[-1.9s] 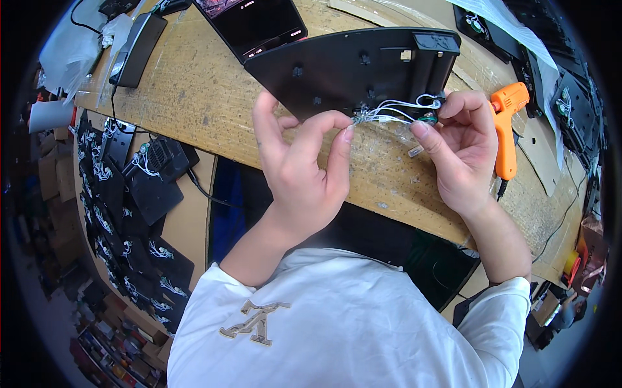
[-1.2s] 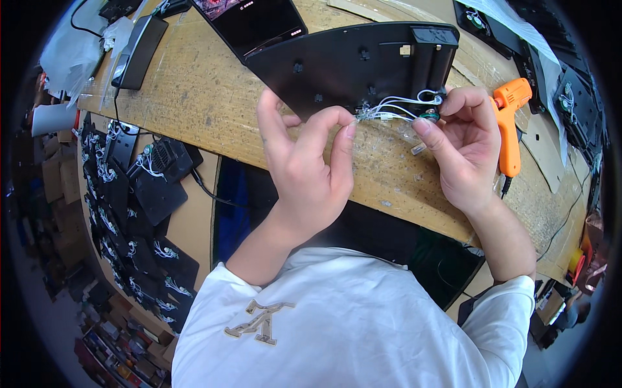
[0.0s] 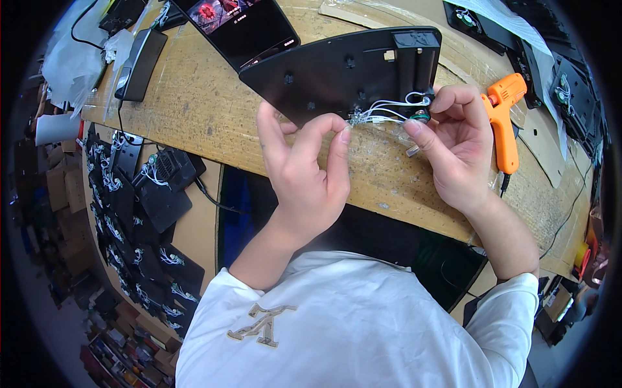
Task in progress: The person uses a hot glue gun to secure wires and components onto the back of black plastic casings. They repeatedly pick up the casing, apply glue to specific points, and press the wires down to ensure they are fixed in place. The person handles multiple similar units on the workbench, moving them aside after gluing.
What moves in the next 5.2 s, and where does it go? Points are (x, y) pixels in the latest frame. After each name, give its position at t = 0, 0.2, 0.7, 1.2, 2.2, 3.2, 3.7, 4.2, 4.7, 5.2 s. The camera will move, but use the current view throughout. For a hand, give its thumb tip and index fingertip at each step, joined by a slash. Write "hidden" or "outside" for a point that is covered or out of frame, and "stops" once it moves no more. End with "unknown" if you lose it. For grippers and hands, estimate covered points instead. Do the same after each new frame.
black plastic casing with white wires: (344, 76) (343, 77) (343, 79) (346, 78) (353, 78) (353, 71) (351, 74) (351, 74) (354, 71) (360, 69)
left hand: (342, 134)/(342, 126) (345, 136)/(341, 128) (346, 136)/(343, 128) (343, 135)/(343, 127) (338, 131)/(339, 125) (337, 133)/(337, 128) (342, 134)/(339, 127) (341, 131)/(339, 125) (337, 130)/(338, 125) (286, 162)/(283, 156)

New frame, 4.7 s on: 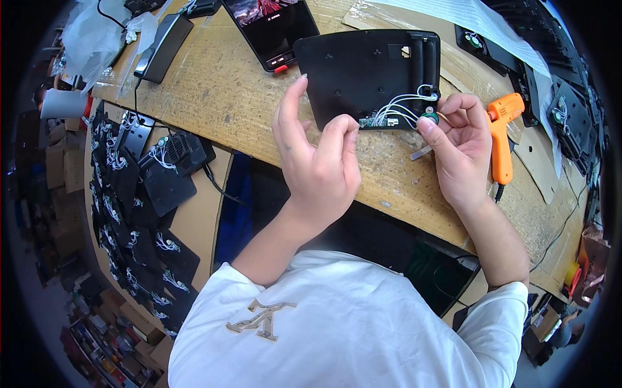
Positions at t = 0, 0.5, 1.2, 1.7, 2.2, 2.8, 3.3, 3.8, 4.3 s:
left hand: (349, 130)/(350, 125) (302, 152)/(300, 146) (244, 285)/(243, 281) (253, 247)/(252, 249) (253, 238)/(252, 237) (261, 251)/(260, 249) (261, 247)/(262, 250) (263, 244)/(261, 249) (255, 237)/(255, 239)

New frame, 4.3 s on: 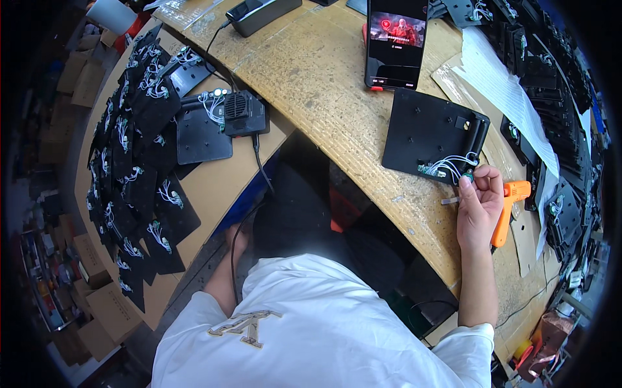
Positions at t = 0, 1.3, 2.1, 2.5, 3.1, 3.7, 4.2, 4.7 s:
black plastic casing with white wires: (433, 136) (431, 133) (430, 138) (430, 136) (434, 131) (428, 145) (423, 151) (442, 137)
left hand: (245, 224)/(244, 226) (230, 237)/(231, 238) (231, 271)/(229, 270) (233, 279)/(230, 277) (182, 277)/(201, 222) (274, 259)/(272, 234) (259, 246)/(243, 250) (391, 196)/(389, 160)
right hand: (462, 182)/(477, 174) (464, 179)/(477, 169) (461, 179)/(475, 170) (466, 178)/(475, 169) (479, 176)/(483, 163) (478, 176)/(481, 164) (473, 178)/(476, 166) (485, 180)/(496, 166)

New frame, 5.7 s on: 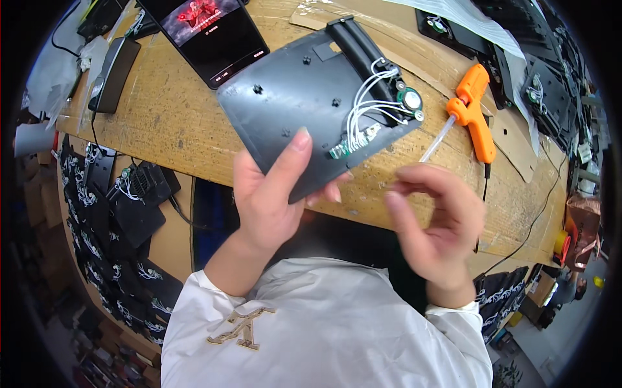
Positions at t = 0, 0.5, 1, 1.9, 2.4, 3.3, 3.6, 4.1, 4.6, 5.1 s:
black plastic casing with white wires: (316, 107) (313, 149) (308, 173) (312, 115) (327, 115) (271, 111) (263, 112) (266, 111) (269, 109) (289, 105)
orange hot glue gun: (468, 104) (468, 104) (468, 104) (468, 104) (473, 99) (375, 163) (379, 163) (378, 171) (383, 189) (463, 150)
left hand: (297, 138)/(323, 130) (313, 208)/(333, 193) (318, 227)/(340, 241) (327, 168)/(329, 134) (326, 159)/(326, 145) (284, 147)/(272, 142) (278, 149)/(267, 135) (275, 150)/(267, 134) (276, 146)/(267, 131) (271, 142)/(267, 97)
right hand: (396, 195)/(410, 177) (351, 228)/(351, 226) (363, 235)/(349, 242) (468, 193)/(462, 193) (490, 144)/(492, 110) (396, 252)/(398, 194) (402, 253)/(401, 198) (397, 253)/(401, 205) (385, 239)/(396, 208) (497, 188)/(450, 178)

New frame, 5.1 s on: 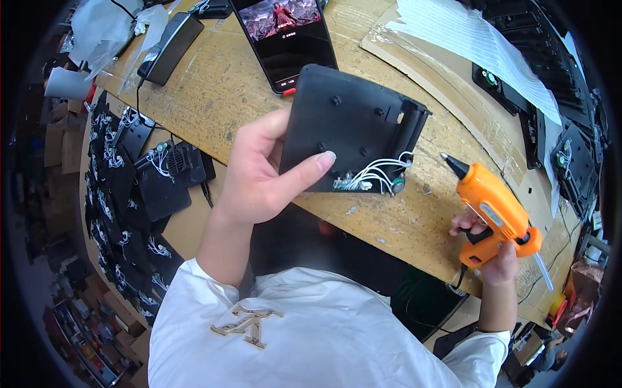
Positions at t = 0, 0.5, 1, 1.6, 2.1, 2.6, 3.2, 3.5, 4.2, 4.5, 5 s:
black plastic casing with white wires: (352, 131) (390, 136) (368, 127) (372, 117) (373, 121) (371, 114) (359, 121) (357, 120) (355, 119) stops
orange hot glue gun: (494, 210) (496, 210) (490, 210) (444, 223) (435, 215) (433, 220) (439, 223) (436, 223) (437, 221) (442, 221) (441, 218)
left hand: (327, 161)/(333, 117) (371, 152)/(353, 71) (339, 178)/(330, 71) (332, 149)/(303, 71) (338, 150)/(308, 70) (337, 147)/(311, 73) (348, 157)/(305, 96) (349, 156)/(303, 95) (348, 154)/(302, 95) (345, 148)/(301, 94) (343, 149)/(300, 93)
right hand: (512, 245)/(473, 228) (521, 240)/(477, 224) (514, 245)/(470, 224) (462, 273)/(449, 240) (449, 261)/(452, 242) (436, 266)/(447, 245) (436, 276)/(445, 239) (420, 281)/(443, 239) (423, 282)/(444, 240) (436, 275)/(444, 238) (427, 272)/(447, 241)

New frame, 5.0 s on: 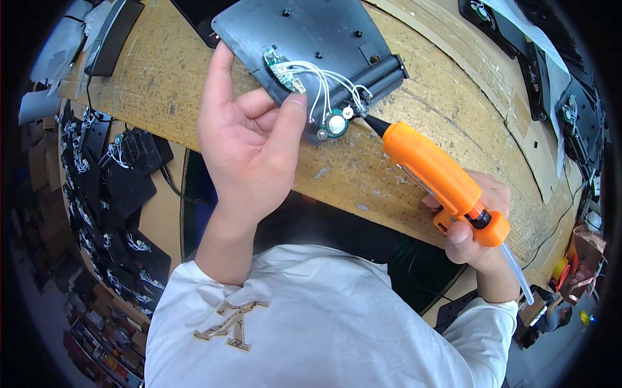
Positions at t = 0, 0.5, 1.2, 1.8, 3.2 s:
black plastic casing with white wires: (306, 53) (306, 51) (313, 51) (391, 143) (586, 136)
orange hot glue gun: (437, 175) (445, 170) (440, 165) (511, 118) (511, 118)
left hand: (297, 96)/(238, 41) (296, 100)/(237, 40) (294, 97)/(244, 39) (305, 160)/(319, 79) (291, 131)/(305, 99)
right hand: (425, 246)/(446, 202) (444, 236)/(444, 192) (417, 211)/(446, 190) (489, 169)/(514, 107) (564, 127)/(588, 107)

